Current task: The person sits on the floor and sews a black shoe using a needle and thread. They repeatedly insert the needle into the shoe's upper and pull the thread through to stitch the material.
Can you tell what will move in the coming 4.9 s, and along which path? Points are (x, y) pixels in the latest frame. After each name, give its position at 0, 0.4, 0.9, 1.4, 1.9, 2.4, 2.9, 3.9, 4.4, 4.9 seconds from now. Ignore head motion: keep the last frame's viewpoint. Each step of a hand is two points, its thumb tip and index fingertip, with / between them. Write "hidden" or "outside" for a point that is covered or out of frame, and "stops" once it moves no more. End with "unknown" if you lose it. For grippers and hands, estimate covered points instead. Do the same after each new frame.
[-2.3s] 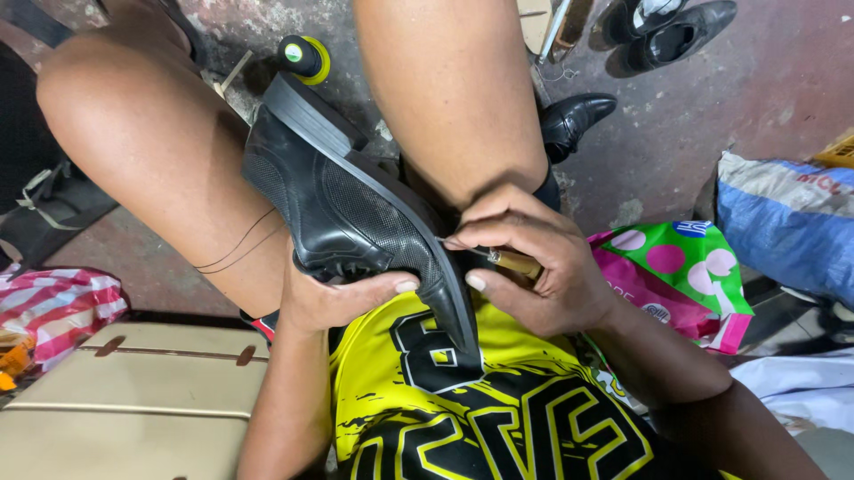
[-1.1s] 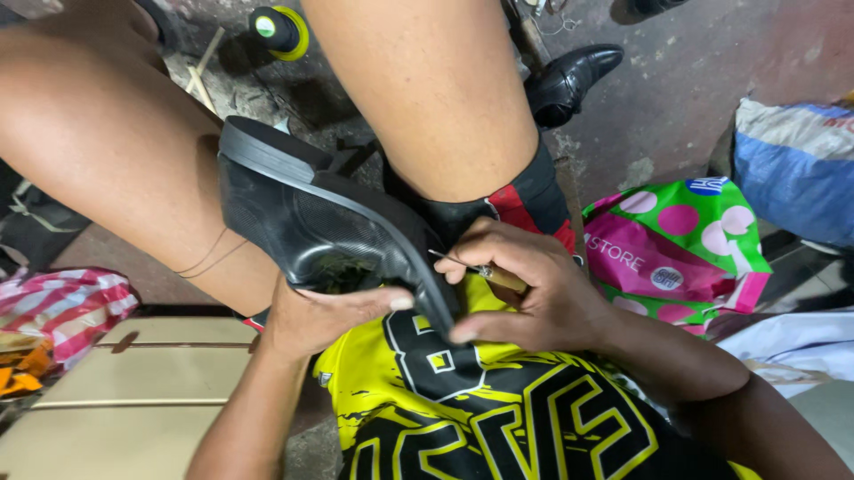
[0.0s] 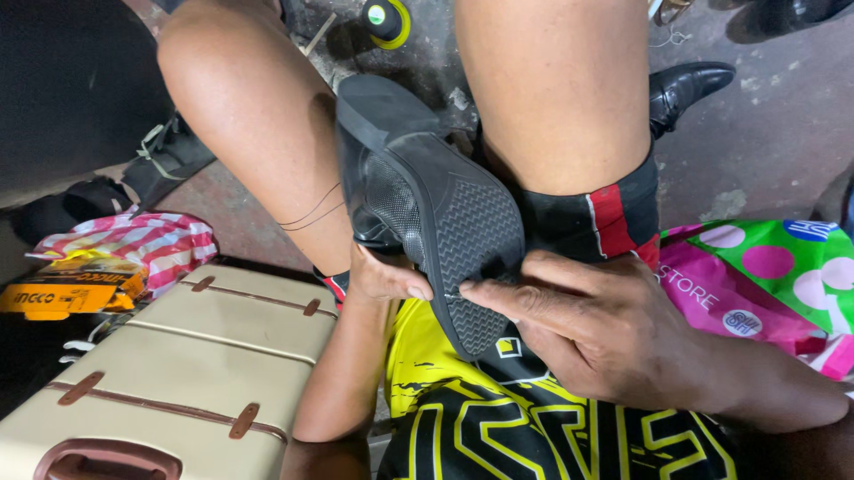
black leather dress shoe: (420, 207) (415, 202) (406, 207) (414, 201) (406, 200) (416, 195) (426, 190) (451, 204) (442, 212) (428, 207)
wooden-handled stitching awl: (496, 288) (514, 283) (544, 265) (538, 245) (541, 232) (535, 220) (546, 223) (576, 233) (562, 223) (539, 218)
black thread: (312, 213) (312, 213) (312, 213) (312, 213) (312, 213) (312, 213) (351, 228) (278, 220) (308, 210) (306, 213)
left hand: (426, 297)/(408, 190) (452, 285)/(425, 201) (478, 287)/(465, 246) (490, 273)/(473, 231) (442, 240)/(475, 239) (452, 242)/(478, 238) (304, 223)/(312, 221) (387, 205)/(383, 225) (442, 247)/(456, 223) (452, 234)/(466, 216)
right hand: (526, 314)/(477, 285) (548, 320)/(497, 268) (573, 276)/(523, 245) (558, 262)/(526, 236) (575, 282)/(532, 234) (559, 269)/(541, 238) (565, 241)/(545, 226) (586, 252)/(567, 240) (589, 260)/(559, 232) (572, 281)/(547, 223)

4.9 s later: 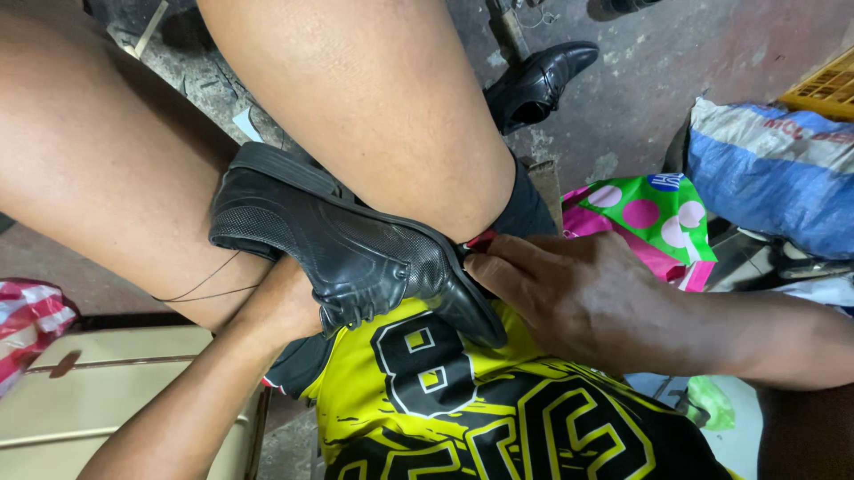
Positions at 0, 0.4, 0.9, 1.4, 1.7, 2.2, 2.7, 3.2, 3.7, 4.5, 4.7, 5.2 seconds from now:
black leather dress shoe: (354, 249) (355, 247) (358, 250) (368, 253) (381, 233) (397, 225) (407, 225) (401, 225) (401, 225) (401, 225) (401, 225) (413, 248)
wooden-handled stitching awl: (475, 249) (479, 245) (497, 248) hidden hidden hidden hidden (518, 290) (526, 280) (547, 268) (513, 264) (533, 282)
black thread: (207, 287) (200, 282) (215, 276) (230, 278) (240, 279) (261, 279) (251, 281) (244, 281) (243, 276) (238, 274) (240, 273) (218, 274)
left hand: (387, 272)/(398, 249) (372, 275)/(382, 252) (364, 285)/(367, 243) (277, 306)/(284, 280) (488, 319)/(467, 279) (526, 267)/(525, 245) (513, 257)/(505, 245) (438, 295)/(449, 246) (517, 340)/(522, 188) (528, 312)/(503, 143) (527, 316)/(519, 164) (300, 309)/(280, 330)
right hand: (517, 308)/(484, 257) (510, 290)/(494, 261) (501, 281)/(538, 255) (545, 239)/(595, 217) (544, 274)/(612, 244) (550, 272)/(606, 240) (526, 273)/(579, 243) (506, 307)/(501, 299) (496, 297)/(497, 279) (558, 278)/(529, 226) (522, 284)/(497, 246) (503, 332)/(488, 248)

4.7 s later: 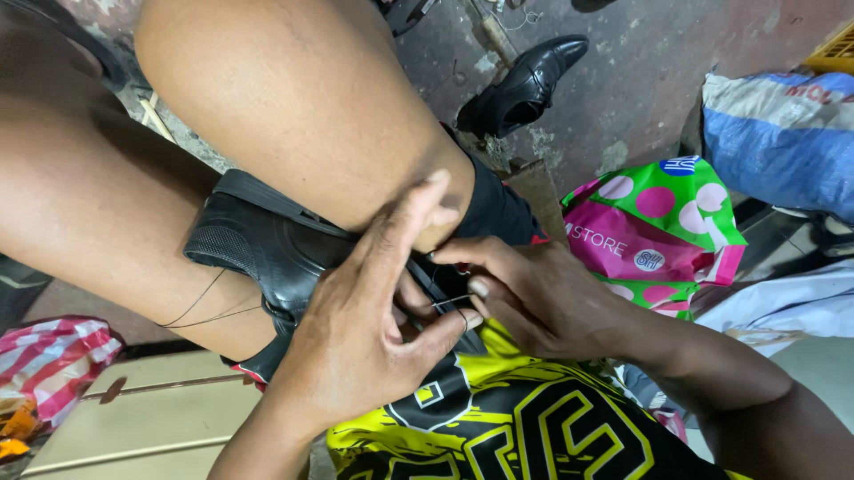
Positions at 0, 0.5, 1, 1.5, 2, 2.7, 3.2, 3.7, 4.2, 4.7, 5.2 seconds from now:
black leather dress shoe: (294, 256) (316, 273) (310, 292) (318, 289) (332, 283) (325, 294) (316, 292) (315, 299) (317, 321) (305, 316) (272, 305)
wooden-handled stitching awl: (467, 271) (486, 287) (475, 283) (481, 293) (520, 280) hidden hidden hidden (393, 394) (396, 383) (402, 339)
black thread: (207, 305) (214, 304) (217, 312) (192, 315) (187, 325) (213, 312) (471, 240) (182, 337) (174, 343) stops
left hand: (465, 323)/(429, 178) (276, 332)/(256, 354) (63, 350)/(60, 363) (291, 330)/(314, 305) (309, 321)/(320, 304) (308, 336)/(309, 287) (272, 347)/(296, 295) (351, 341)/(354, 313) (333, 415)/(313, 315) (346, 404)/(312, 300) (377, 361)/(354, 316)
right hand: (478, 289)/(450, 254) (459, 339)/(442, 257) (441, 329)/(428, 262) (445, 340)/(426, 271) (502, 332)/(469, 233) (472, 243)/(476, 266) (433, 231)/(448, 254) (498, 245)/(467, 260) (441, 389)/(397, 381) (435, 393)/(381, 388) (456, 350)/(404, 332)

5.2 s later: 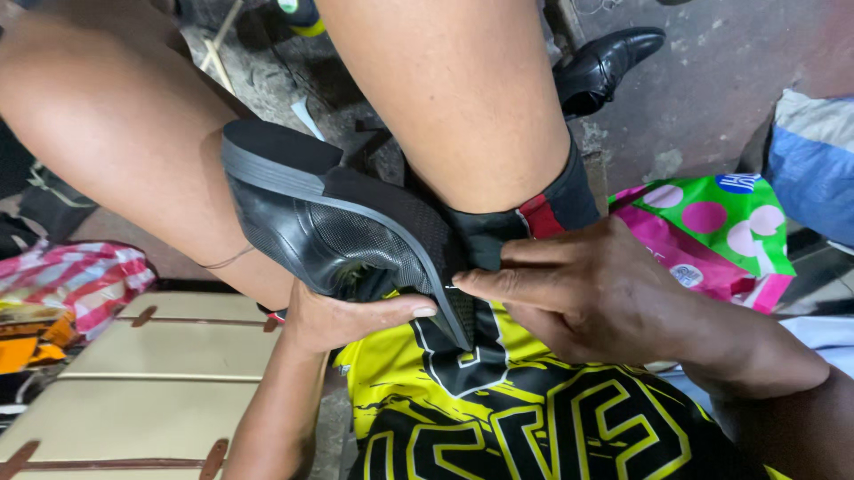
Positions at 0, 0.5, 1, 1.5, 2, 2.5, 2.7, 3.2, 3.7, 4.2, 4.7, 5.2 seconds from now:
black leather dress shoe: (347, 227) (346, 223) (346, 214) (344, 212) (351, 226) (359, 205) (350, 218) (378, 220) (395, 215) (377, 223) (376, 228) (373, 231)
wooden-handled stitching awl: (460, 287) (469, 265) (474, 254) (472, 251) hidden hidden hidden hidden hidden hidden hidden (494, 225)
black thread: (227, 260) (227, 260) (227, 260) (227, 260) (227, 260) (227, 260) (227, 260) (246, 251) (229, 299) (241, 249) (254, 247) (249, 247)
left hand: (426, 308)/(412, 258) (432, 294)/(414, 249) (432, 287)/(413, 241) (439, 292)/(425, 254) (439, 312)/(441, 269) (389, 263)/(433, 257) (425, 306)/(424, 265) (173, 268)/(149, 254) (163, 292)/(198, 286) (377, 250)/(393, 221) (406, 251)/(415, 219) (408, 264)/(415, 225)
right hand: (511, 307)/(467, 279) (516, 294)/(464, 260) (535, 287)/(467, 251) (514, 268)/(472, 248) (532, 306)/(486, 253) (520, 258)/(511, 254) (507, 254)/(502, 242) (520, 231)/(505, 229) (533, 246)/(520, 242) (534, 245)/(504, 232) (540, 277)/(499, 227) (541, 262)/(499, 242)

